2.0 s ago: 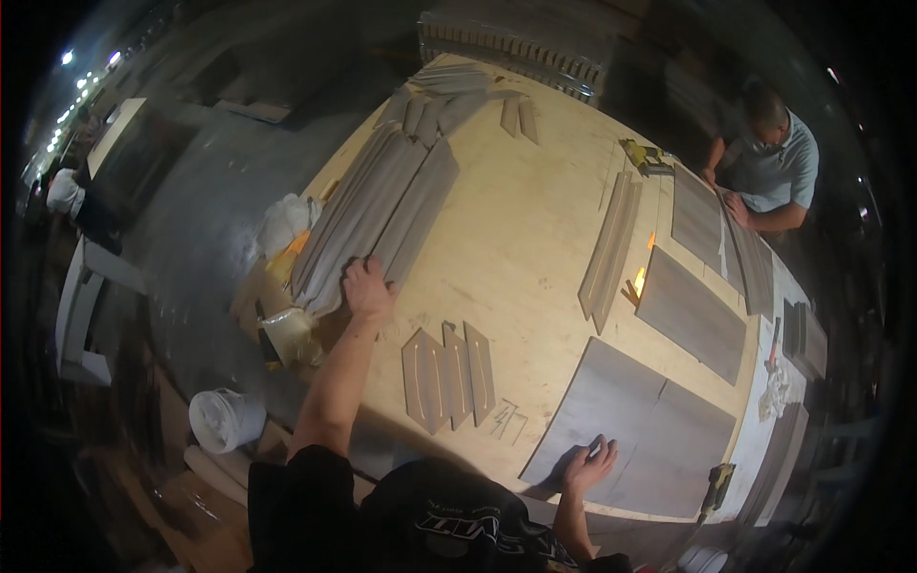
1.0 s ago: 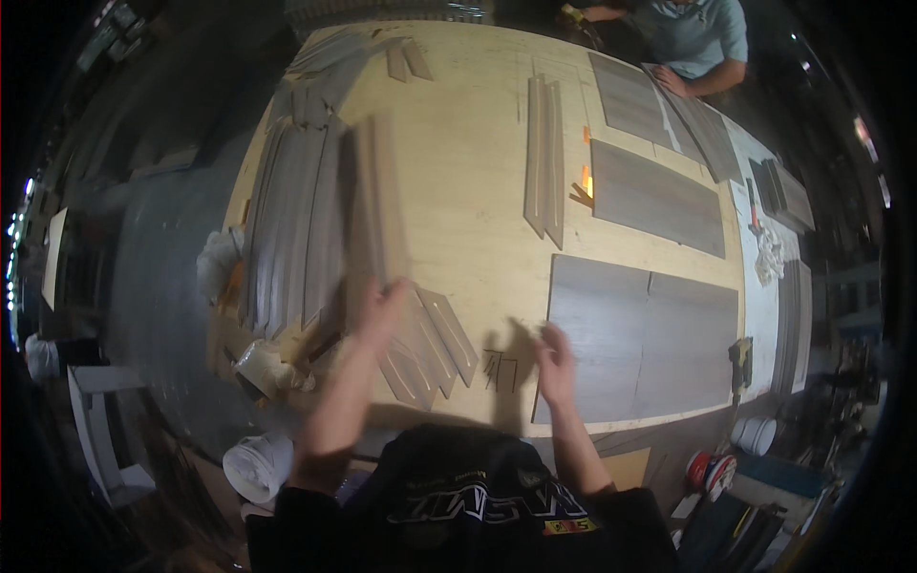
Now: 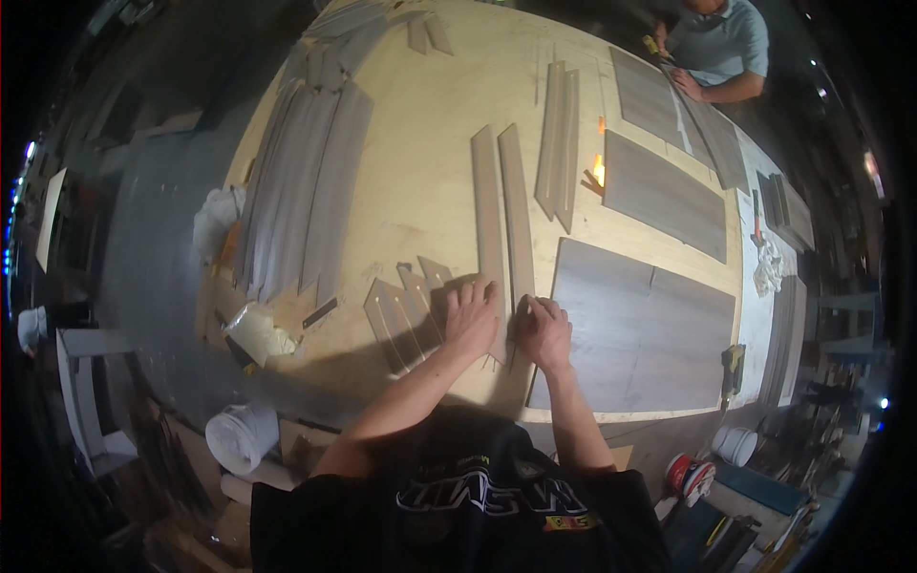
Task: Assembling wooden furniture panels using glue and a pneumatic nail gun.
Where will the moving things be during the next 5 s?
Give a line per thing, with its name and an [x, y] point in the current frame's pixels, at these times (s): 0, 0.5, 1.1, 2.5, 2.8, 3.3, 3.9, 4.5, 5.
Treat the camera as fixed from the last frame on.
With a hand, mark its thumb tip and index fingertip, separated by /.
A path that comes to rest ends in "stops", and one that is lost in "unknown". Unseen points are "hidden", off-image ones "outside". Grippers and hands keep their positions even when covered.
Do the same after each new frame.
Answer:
long mitered wooden strip: hidden hidden hidden [459, 171] [476, 189] [485, 215] stops
long mitered wooden strip: hidden hidden hidden hidden hidden hidden hidden [342, 178] [465, 161]
left hand: [492, 321]/[490, 284] [355, 267]/[338, 248] [328, 252]/[311, 230] [472, 241]/[466, 213] [478, 264]/[480, 236] [486, 302]/[488, 271] [398, 318]/[392, 299] [345, 261]/[325, 241] [457, 233]/[447, 196]
right hand: [527, 325]/[531, 300] [540, 343]/[547, 322] [539, 341]/[545, 322] [532, 342]/[540, 326] [538, 339]/[545, 323] [509, 337]/[529, 312] [542, 329]/[557, 308] [534, 340]/[546, 321] [536, 338]/[547, 321]

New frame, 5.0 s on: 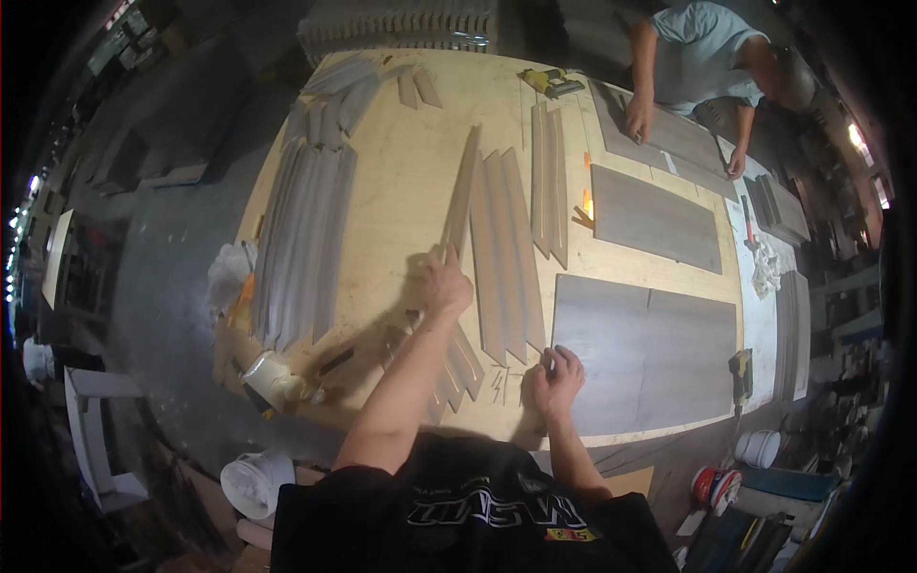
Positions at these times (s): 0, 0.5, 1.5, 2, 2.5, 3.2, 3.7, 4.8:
cream plastic glue bag: [274, 381] [274, 381] [282, 386] [400, 381] [480, 359] [536, 269] [529, 161] [527, 178]
left hand: [457, 277]/[445, 243] [464, 279]/[453, 255] [313, 387]/[297, 396] [413, 404]/[405, 386] [477, 372]/[476, 349] [402, 244]/[389, 222] [407, 244]/[397, 217] [405, 242]/[396, 215]
right hand: [541, 369]/[550, 351] [540, 373]/[549, 353] [493, 367]/[494, 346] [416, 377]/[405, 371] [459, 382]/[476, 331] [556, 260]/[533, 269] [532, 151]/[531, 161] [528, 172]/[538, 181]

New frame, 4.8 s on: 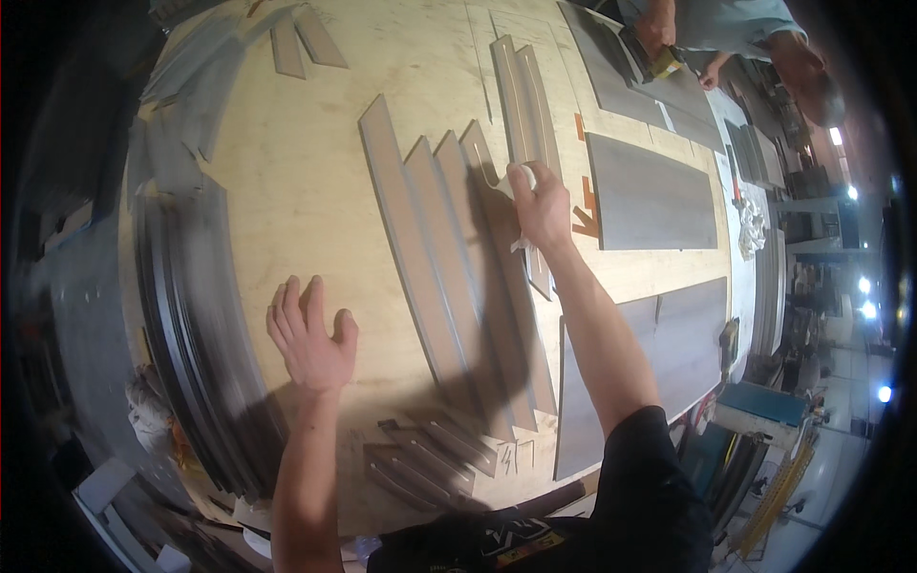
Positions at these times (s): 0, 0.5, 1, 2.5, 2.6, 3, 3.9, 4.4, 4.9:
cream plastic glue bag: [516, 183] [545, 284] [560, 375] [472, 141] [471, 141] [487, 191] [541, 393] [558, 413] [504, 215]
right hand: [512, 167]/[521, 171] [544, 270]/[546, 273] [557, 365]/[560, 361] [467, 126]/[479, 128] [467, 128]/[479, 129] [484, 177]/[493, 184] [536, 383]/[540, 383] [552, 399]/[554, 399] [501, 197]/[491, 208]

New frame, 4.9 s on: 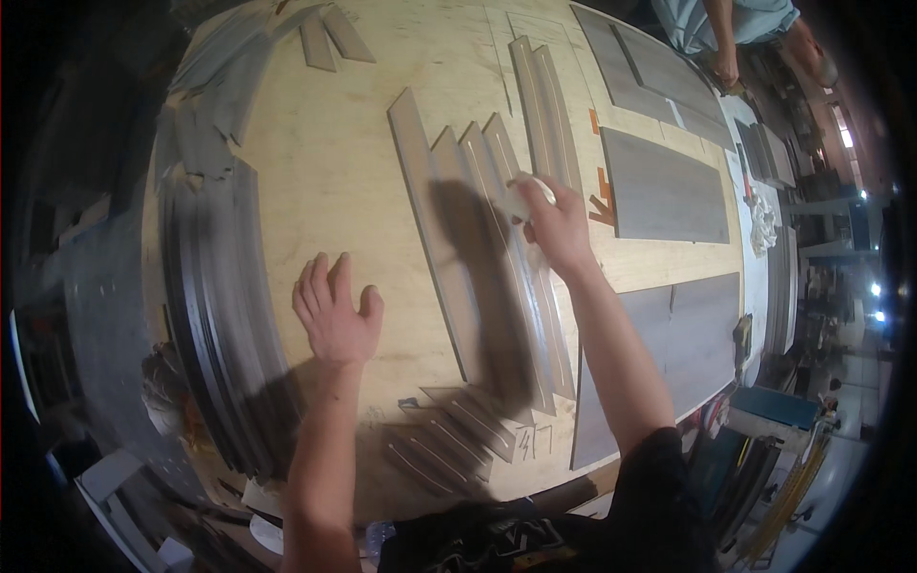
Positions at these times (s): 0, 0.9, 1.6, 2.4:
cream plastic glue bag: [521, 198] [472, 162] [516, 315] [534, 412]
right hand: [519, 179]/[509, 192] [466, 146]/[479, 149] [511, 302]/[517, 303] [529, 404]/[532, 399]

